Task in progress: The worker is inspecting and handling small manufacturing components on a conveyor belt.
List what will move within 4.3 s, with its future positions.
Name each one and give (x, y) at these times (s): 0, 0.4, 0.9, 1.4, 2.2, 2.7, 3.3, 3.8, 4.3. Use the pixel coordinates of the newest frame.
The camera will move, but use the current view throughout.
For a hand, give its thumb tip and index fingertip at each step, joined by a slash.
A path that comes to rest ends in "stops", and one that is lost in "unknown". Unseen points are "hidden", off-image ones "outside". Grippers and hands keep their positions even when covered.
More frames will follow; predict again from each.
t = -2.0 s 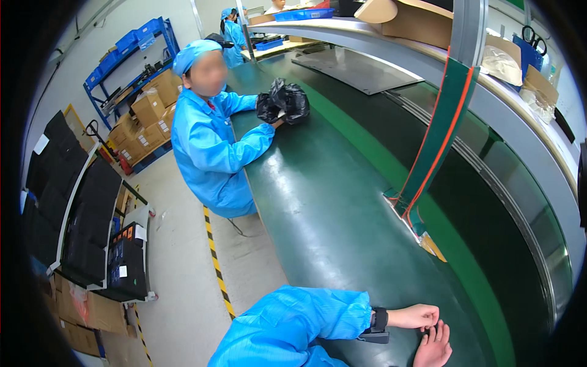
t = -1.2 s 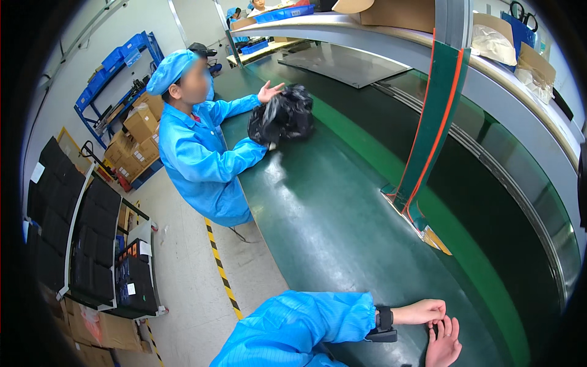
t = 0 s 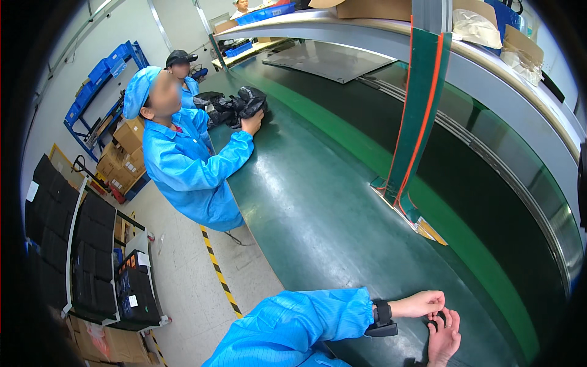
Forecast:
left hand: (442, 306)/(440, 309) (441, 305)/(440, 308) (442, 306)/(440, 306) (434, 306)/(434, 306) (433, 302)/(435, 299) (433, 299)/(432, 298) (433, 294)/(433, 290) (435, 299)/(435, 291) (436, 299)/(437, 294)
right hand: (457, 330)/(453, 309) (460, 329)/(452, 308) (456, 328)/(451, 311) (453, 317)/(448, 308) (459, 317)/(447, 305) (456, 319)/(442, 309) (455, 318)/(445, 308) (447, 314)/(451, 303) (445, 316)/(451, 308)

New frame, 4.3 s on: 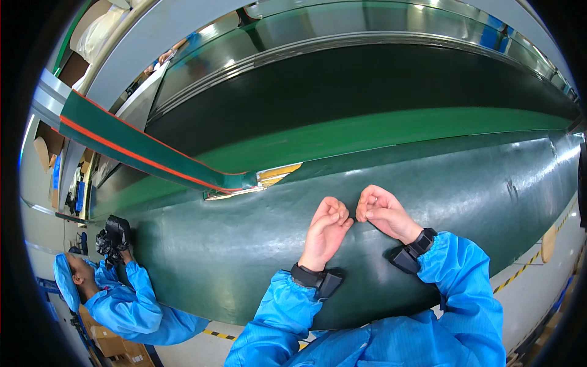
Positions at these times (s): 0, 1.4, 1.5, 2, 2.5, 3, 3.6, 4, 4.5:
left hand: (336, 215)/(334, 209) (335, 214)/(333, 207) (335, 214)/(333, 207) (333, 219)/(330, 210) (321, 213)/(314, 204) (335, 218)/(330, 206) (333, 210)/(329, 203) (347, 206)/(347, 203) (350, 205)/(351, 201)
right hand: (366, 213)/(363, 202) (372, 207)/(369, 200) (372, 207)/(369, 200) (371, 211)/(367, 200) (374, 196)/(371, 190) (367, 197)/(363, 194) (360, 206)/(357, 205) stops

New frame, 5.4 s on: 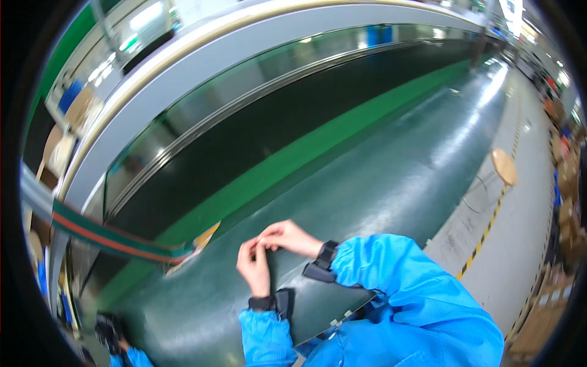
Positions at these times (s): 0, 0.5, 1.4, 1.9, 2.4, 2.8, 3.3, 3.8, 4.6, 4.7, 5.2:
left hand: (260, 243)/(259, 240) (258, 242)/(258, 240) (259, 242)/(258, 244) (258, 241)/(261, 238) (249, 240)/(254, 238) (250, 241)/(253, 237) (256, 239)/(258, 235) (257, 240)/(259, 235) (260, 240)/(263, 240) stops

